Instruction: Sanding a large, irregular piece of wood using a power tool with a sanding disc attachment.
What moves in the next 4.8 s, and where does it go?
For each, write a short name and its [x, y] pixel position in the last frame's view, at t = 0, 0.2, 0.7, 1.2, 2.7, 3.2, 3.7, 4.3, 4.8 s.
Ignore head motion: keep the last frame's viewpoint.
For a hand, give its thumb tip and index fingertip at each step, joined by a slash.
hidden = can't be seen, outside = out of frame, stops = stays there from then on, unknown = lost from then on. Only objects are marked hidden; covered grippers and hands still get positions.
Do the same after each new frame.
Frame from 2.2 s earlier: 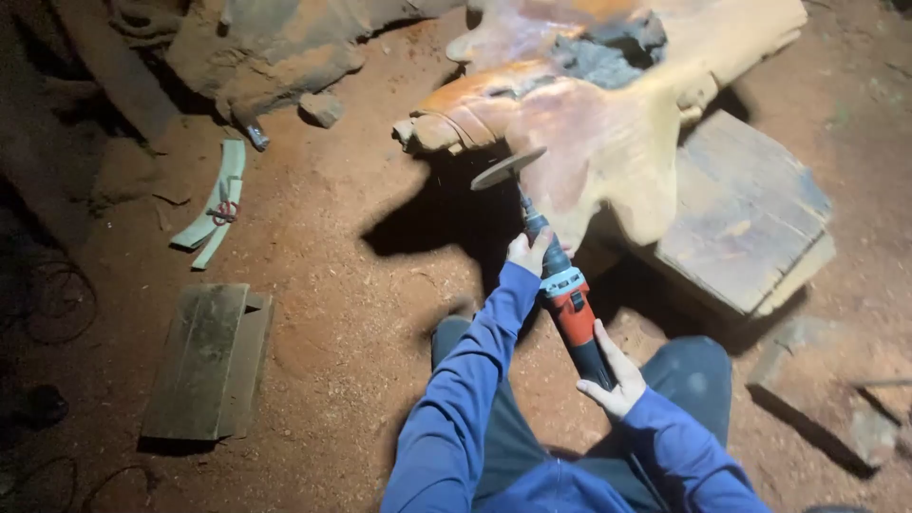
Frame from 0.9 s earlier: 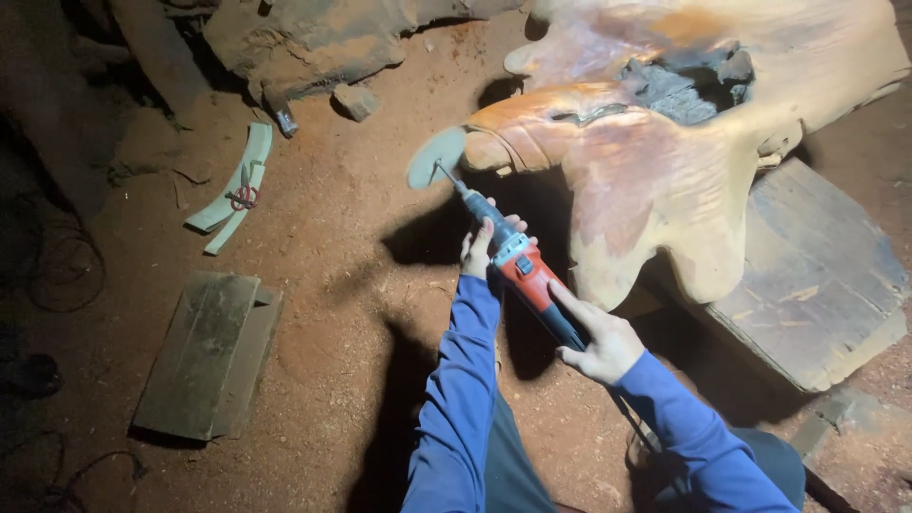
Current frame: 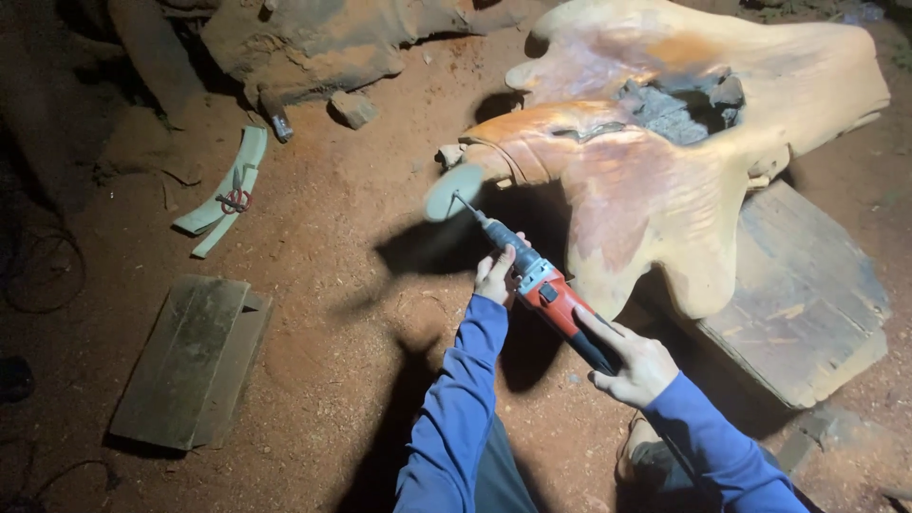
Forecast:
orange and black straight grinder with sanding disc: [533, 275] [523, 274] [545, 264] [545, 265] [504, 261] [504, 262] [517, 264] [511, 257] [506, 251]
left hand: [514, 241]/[516, 239] [501, 239]/[502, 240] [538, 215]/[537, 226] [539, 245]/[538, 234] [497, 256]/[498, 232] [483, 232]/[501, 229] [493, 237]/[510, 232] [521, 206]/[500, 218] [521, 211]/[500, 214]
right hand: [591, 383]/[577, 312] [583, 376]/[567, 306] [572, 374]/[580, 303] [558, 378]/[578, 307] [545, 374]/[536, 296] [548, 364]/[545, 303] [585, 367]/[572, 298] [548, 373]/[547, 301] [525, 369]/[536, 288]

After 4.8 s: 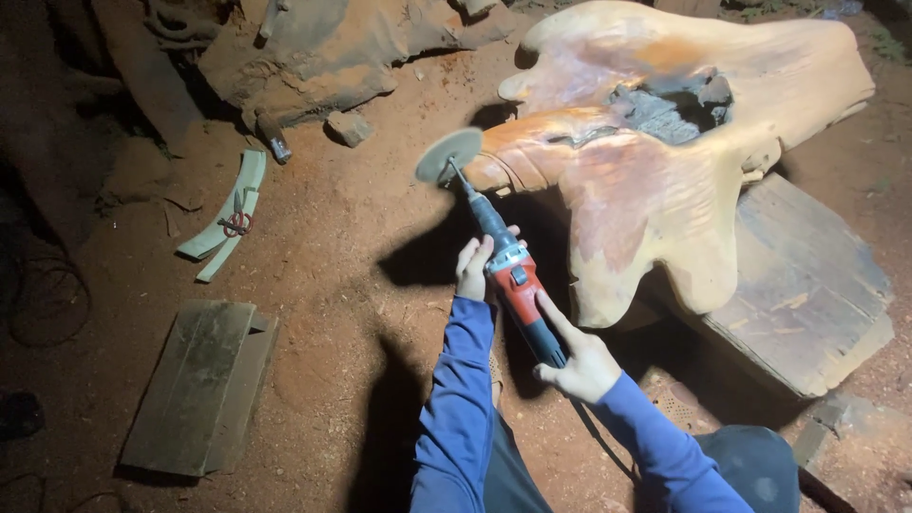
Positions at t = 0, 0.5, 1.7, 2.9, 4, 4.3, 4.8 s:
orange and black straight grinder with sanding disc: [507, 258] [504, 251] [521, 279] [563, 286] [575, 295] [574, 292] [598, 300]
left hand: [521, 218]/[500, 222] [512, 215]/[494, 214] [533, 242]/[508, 242] [571, 251]/[568, 259] [583, 257]/[575, 275] [578, 253]/[552, 254] [599, 265]/[600, 269]
right hand: [534, 374]/[539, 293] [527, 362]/[533, 283] [582, 386]/[563, 313] [587, 397]/[594, 325] [612, 408]/[609, 336] [633, 395]/[617, 328] [637, 421]/[633, 352]

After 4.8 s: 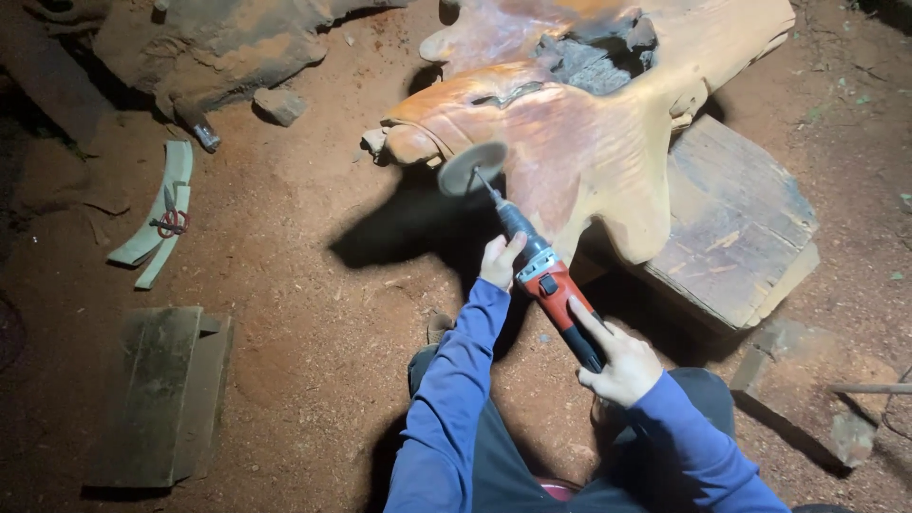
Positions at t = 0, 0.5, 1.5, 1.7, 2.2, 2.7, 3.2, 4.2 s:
orange and black straight grinder with sanding disc: [537, 265] [544, 255] [547, 259] [540, 256] [547, 248] [555, 271] [552, 269] [548, 284]
left hand: [534, 230]/[537, 233] [542, 216]/[523, 219] [527, 233]/[531, 231] [522, 227]/[528, 225] [531, 219]/[528, 214] [539, 243]/[541, 243] [535, 240]/[538, 245] [539, 247]/[541, 252]
right hand: [583, 377]/[575, 311] [608, 362]/[591, 294] [606, 366]/[593, 297] [601, 359]/[586, 291] [597, 355]/[593, 290] [606, 382]/[599, 312] [599, 378]/[595, 313] [588, 400]/[580, 322]

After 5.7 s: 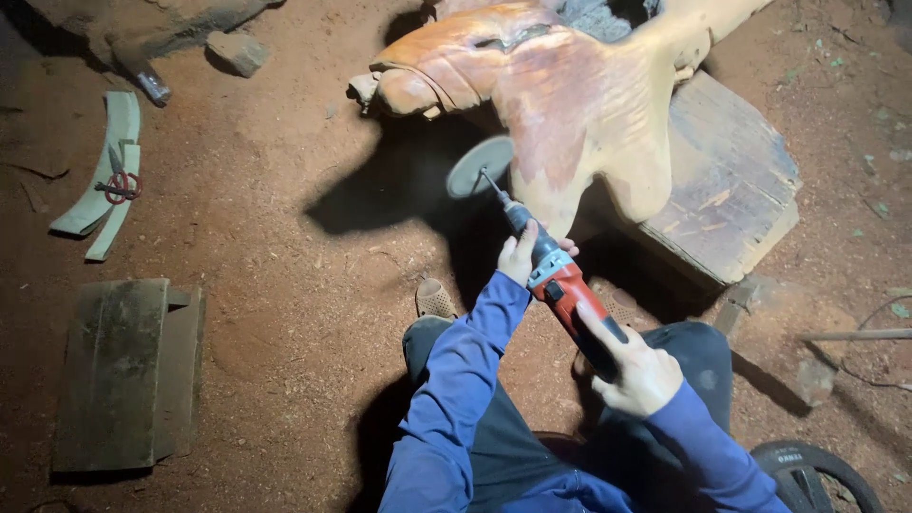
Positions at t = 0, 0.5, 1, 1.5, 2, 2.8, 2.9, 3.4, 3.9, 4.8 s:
orange and black straight grinder with sanding disc: [550, 268] [560, 280] [556, 285] [567, 308] [571, 317] [564, 320] [574, 327] [585, 334] [583, 330] [596, 351]
left hand: [531, 220]/[543, 231] [533, 233]/[552, 238] [524, 243]/[543, 243] [536, 267]/[552, 254] [541, 280]/[555, 261] [531, 282]/[549, 273] [540, 290]/[561, 280] [552, 298]/[568, 294] [549, 298]/[568, 291] [563, 319]/[581, 311]
right hand: [601, 382]/[586, 308] [612, 394]/[620, 328] [601, 398]/[611, 332] [614, 427]/[621, 362] [618, 434]/[623, 372] [615, 434]/[615, 376] [624, 445]/[623, 385] [659, 452]/[648, 388] [650, 446]/[640, 386] [671, 472]/[654, 411]

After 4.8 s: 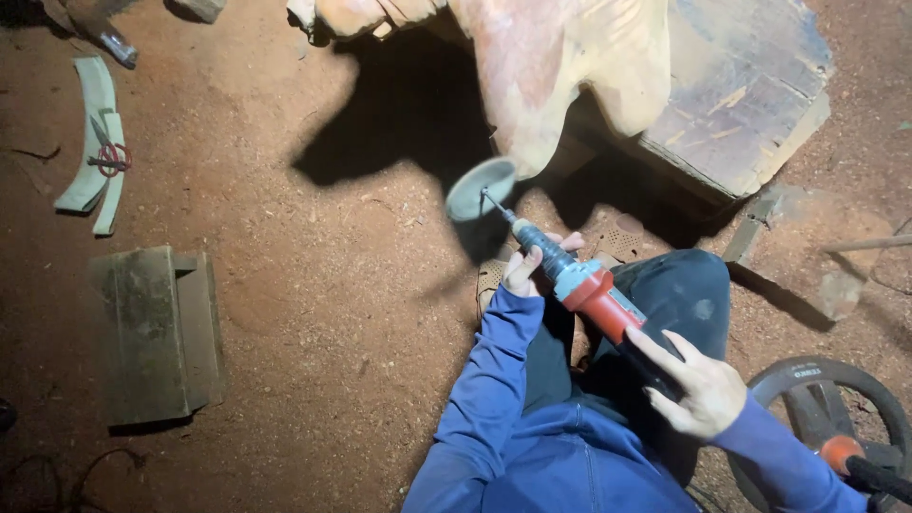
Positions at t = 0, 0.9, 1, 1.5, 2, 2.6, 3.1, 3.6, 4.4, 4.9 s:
orange and black straight grinder with sanding disc: [577, 279] [553, 253] [554, 252] [555, 251] [554, 252] [576, 273] [602, 264] [589, 266] [568, 241] [560, 252]
left hand: [539, 249]/[560, 239] [522, 218]/[541, 212] [522, 219]/[542, 213] [515, 219]/[540, 211] [516, 220]/[540, 214] [537, 240]/[558, 235] [569, 227]/[586, 224] [551, 229]/[564, 228] [543, 192]/[548, 194] [530, 210]/[539, 208]
right hand: [654, 393]/[637, 335] [616, 358]/[604, 301] [620, 358]/[606, 301] [627, 358]/[612, 298] [628, 359]/[612, 296] [653, 384]/[639, 324] [701, 375]/[676, 305] [670, 373]/[659, 307] [620, 355]/[623, 293] [623, 362]/[617, 299]

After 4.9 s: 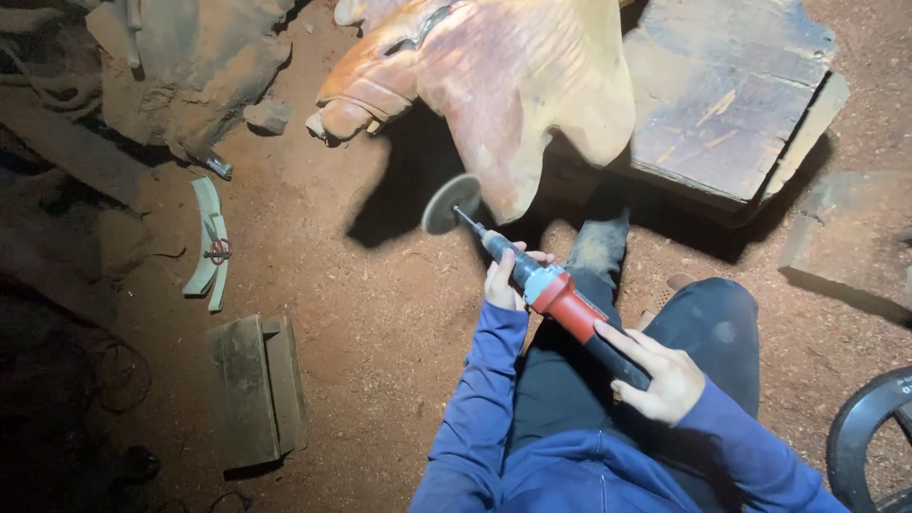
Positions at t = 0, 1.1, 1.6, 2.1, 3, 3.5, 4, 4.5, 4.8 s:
orange and black straight grinder with sanding disc: [543, 285] [509, 284] [687, 315] [668, 271] [593, 193] [591, 164] [599, 158] [608, 169] [614, 167]
left hand: [509, 251]/[522, 247] [475, 244]/[497, 239] [587, 385]/[584, 376] [623, 247]/[610, 225] [579, 149]/[587, 154] [580, 121]/[583, 132] [586, 119]/[585, 129] [592, 132]/[594, 144] [602, 128]/[603, 137]
right hand: [622, 387]/[602, 323] [565, 384]/[566, 301] [697, 346]/[703, 282] [692, 302]/[700, 242] [602, 309]/[625, 232] [609, 276]/[623, 200] [624, 278]/[632, 198] [638, 286]/[643, 205] [673, 274]/[665, 192]

